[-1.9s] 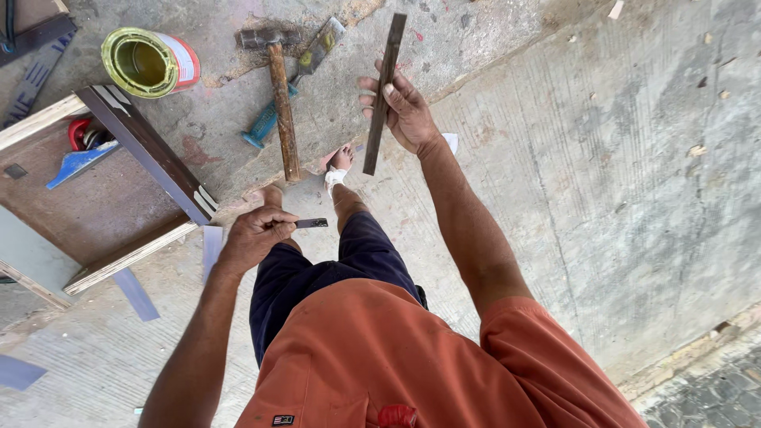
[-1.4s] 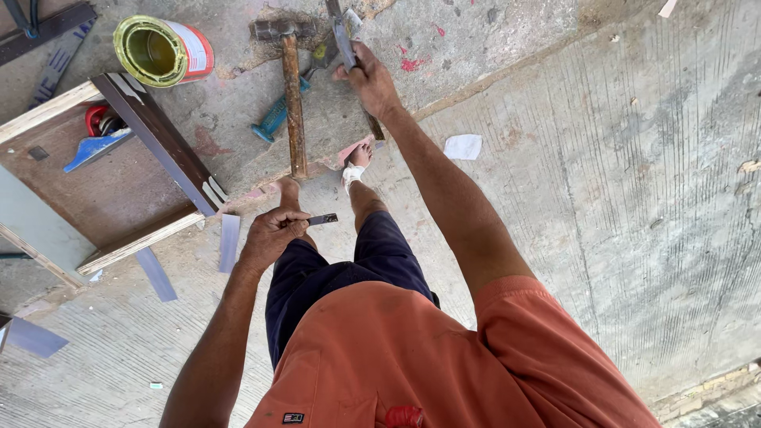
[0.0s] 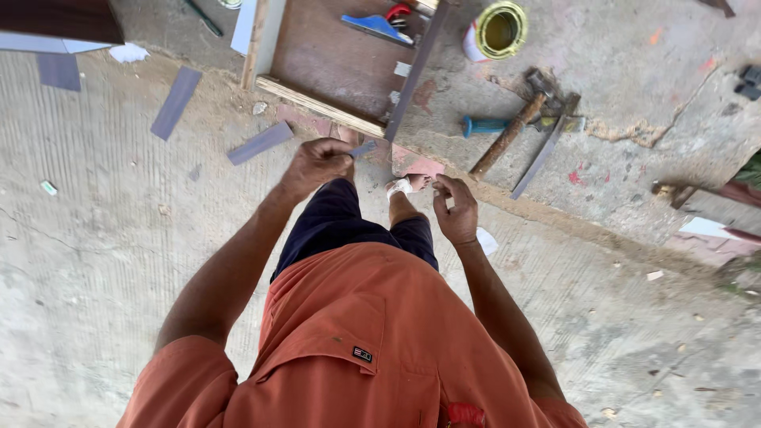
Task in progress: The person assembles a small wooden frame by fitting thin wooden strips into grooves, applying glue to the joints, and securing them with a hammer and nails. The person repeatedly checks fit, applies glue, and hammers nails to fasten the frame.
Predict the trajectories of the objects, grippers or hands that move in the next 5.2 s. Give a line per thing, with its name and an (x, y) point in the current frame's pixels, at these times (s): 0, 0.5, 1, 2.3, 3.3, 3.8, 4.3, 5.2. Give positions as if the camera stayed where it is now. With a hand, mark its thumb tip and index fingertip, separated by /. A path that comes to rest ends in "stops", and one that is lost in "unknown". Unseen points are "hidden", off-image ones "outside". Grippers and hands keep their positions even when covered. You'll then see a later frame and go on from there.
small gray glue-spreading strip: (360, 150) (301, 132) (294, 132) (363, 133) (285, 94) (297, 96) (309, 107) (283, 95)
open red and white glue can: (496, 32) (496, 32) (499, 25) (391, 130) (374, 97) (378, 105) (401, 112) (402, 113)
left hand: (347, 161)/(352, 154) (291, 143)/(293, 140) (282, 151)/(282, 145) (341, 126)/(337, 126) (279, 104)/(275, 105) (292, 113)/(286, 114) (312, 120)/(308, 122) (283, 112)/(283, 108)
right hand: (441, 193)/(439, 176) (422, 144)/(428, 124) (479, 27)/(540, 4) (394, 155)/(400, 98) (367, 132)/(396, 60) (371, 137)/(395, 69) (387, 144)/(423, 78) (389, 147)/(427, 80)

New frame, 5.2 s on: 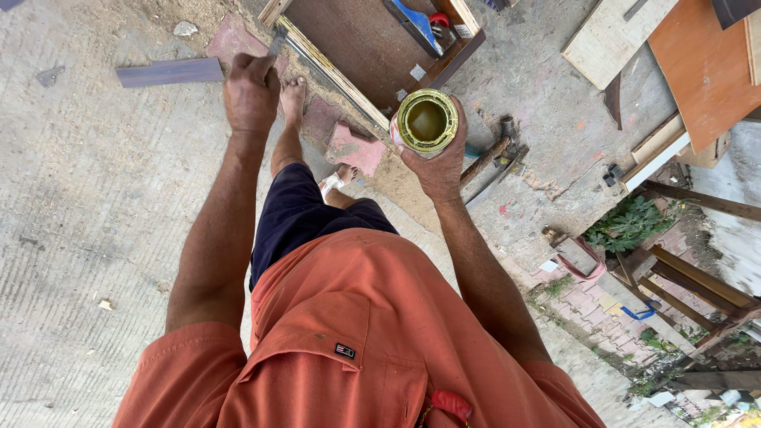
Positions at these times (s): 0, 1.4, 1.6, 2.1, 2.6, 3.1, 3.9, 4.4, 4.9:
small gray glue-spreading strip: (276, 44) (290, 56) (269, 38) (303, 69) (304, 66) (335, 102) (310, 73) hidden hidden
open red and white glue can: (426, 122) (420, 130) (419, 135) (419, 142) (420, 146) (427, 148) (424, 151) (417, 148) (414, 149)
left hand: (270, 62)/(270, 57) (276, 57)/(282, 49) (267, 59)/(272, 49) (284, 68)/(287, 65) (305, 85)/(312, 84) (314, 96)/(324, 89) (301, 74)/(309, 67) (276, 69)/(281, 66) (405, 142)/(397, 146)
right hand: (396, 148)/(453, 101) (392, 155)/(447, 109) (392, 157)/(444, 112) (393, 165)/(443, 119) (394, 168)/(447, 126) (399, 170)/(453, 129) (398, 173)/(451, 134) (391, 168)/(444, 128) (394, 164)/(433, 126)

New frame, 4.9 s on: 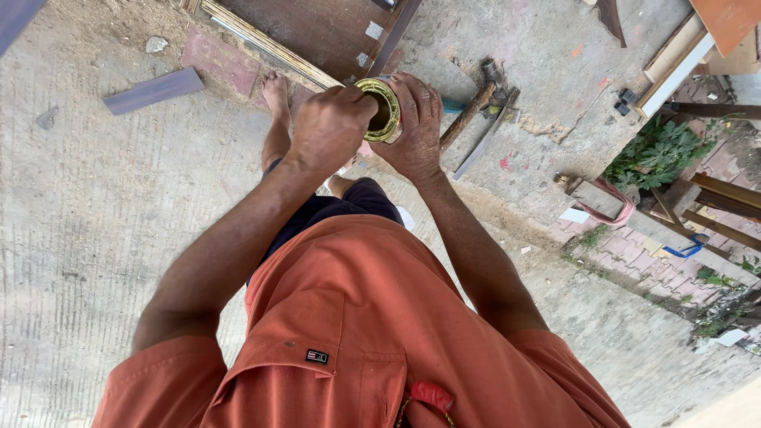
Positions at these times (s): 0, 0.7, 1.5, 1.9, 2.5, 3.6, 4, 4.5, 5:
small gray glue-spreading strip: hidden (323, 109) (275, 70) (352, 112) (318, 97) (290, 82) (304, 90) (271, 69) (282, 77)
left hand: (367, 104)/(359, 111) (299, 113)/(302, 105) (258, 80)/(259, 82) (326, 106)/(331, 107) (289, 95)/(290, 90) (277, 96)/(280, 99) (298, 111)/(299, 112) (265, 82)/(269, 80) (282, 92)/(283, 89)
right hand: (365, 132)/(394, 80) (363, 129)/(405, 72) (368, 137)/(412, 81) (369, 136)/(402, 84) (360, 132)/(395, 80) (370, 137)/(409, 84) (370, 137)/(410, 86) stops

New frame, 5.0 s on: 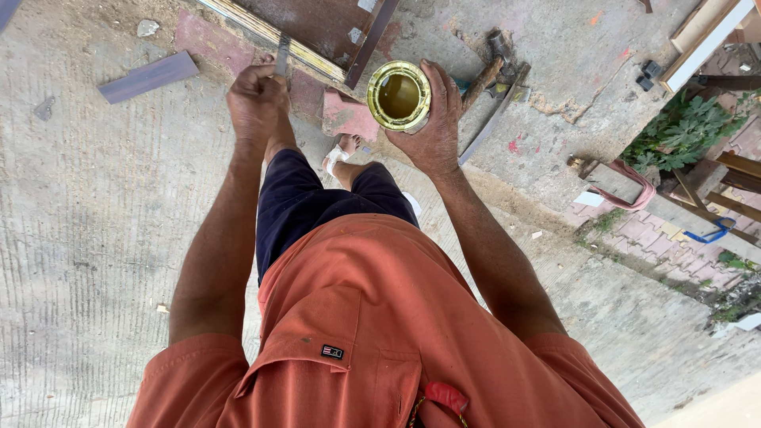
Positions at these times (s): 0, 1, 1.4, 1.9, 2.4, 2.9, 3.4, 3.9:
small gray glue-spreading strip: (282, 57) (326, 86) (334, 89) (331, 86) (331, 94) (185, 3) (185, 10) (254, 52)
left hand: (282, 73)/(283, 70) (320, 104)/(318, 97) (328, 107)/(327, 102) (320, 100)/(319, 94) (322, 106)/(322, 102) (184, 21)/(186, 12) (179, 24)/(179, 22) (252, 72)/(252, 70)
right hand: (381, 124)/(424, 65) (384, 124)/(426, 65) (383, 124)/(426, 66) (382, 124)/(425, 66) (382, 121)/(427, 64) (379, 119)/(419, 54) (375, 112)/(418, 46) (376, 112)/(427, 50)

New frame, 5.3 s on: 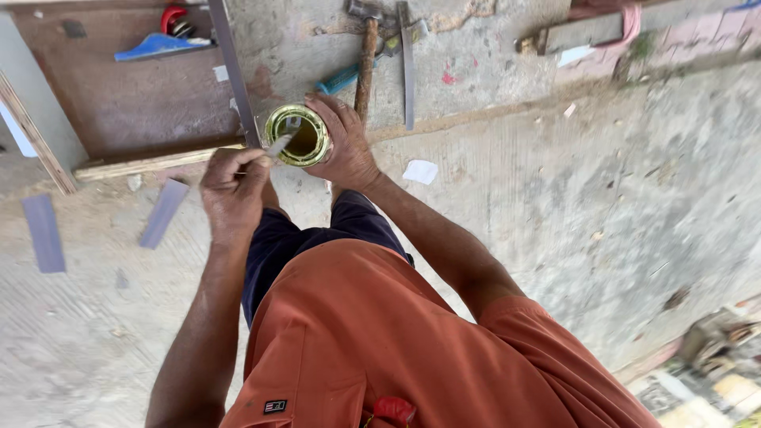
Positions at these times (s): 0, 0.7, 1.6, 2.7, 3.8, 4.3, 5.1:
small gray glue-spreading strip: (277, 146) (366, 153) (518, 29) (490, 26) stops
open red and white glue can: (298, 136) (361, 147) (506, 33) (480, 30) stops
wooden drawer frame: (128, 83) (128, 83) (128, 83) (128, 83) (126, 75) (144, 99) (166, 111)
left hand: (267, 160)/(263, 155) (322, 166)/(316, 158) (327, 203)/(320, 196) outside (25, 82)/(37, 91) (98, 122)/(69, 138) (229, 196)/(218, 200)
right hand: (298, 162)/(314, 98) (332, 169)/(368, 112) (461, 47)/(517, 19) (269, 148)/(267, 128) (223, 79)/(235, 44) (238, 83)/(245, 60) (139, 14)/outside

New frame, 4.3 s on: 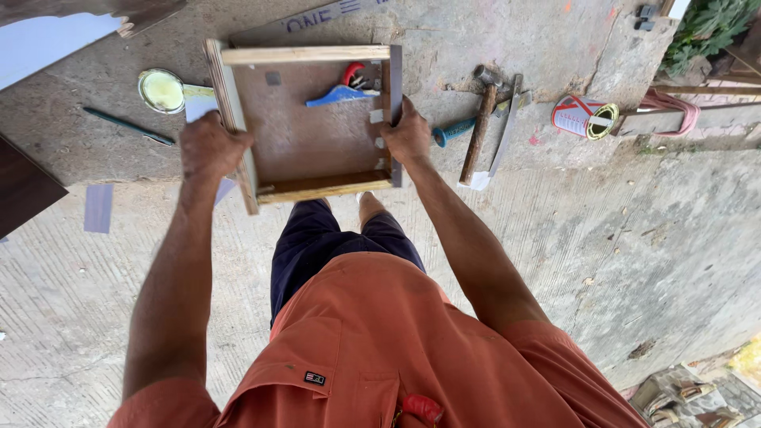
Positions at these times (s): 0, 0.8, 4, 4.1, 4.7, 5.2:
wooden drawer frame: (309, 124) (324, 136) hidden hidden hidden (340, 123)
left hand: (254, 131)/(225, 139) (336, 208)/(326, 210) unknown
right hand: (381, 122)/(390, 103) (329, 57)/(293, 37) (426, 126)/(430, 108) (421, 127)/(425, 109) (412, 131)/(414, 110) (323, 169)/(318, 154)

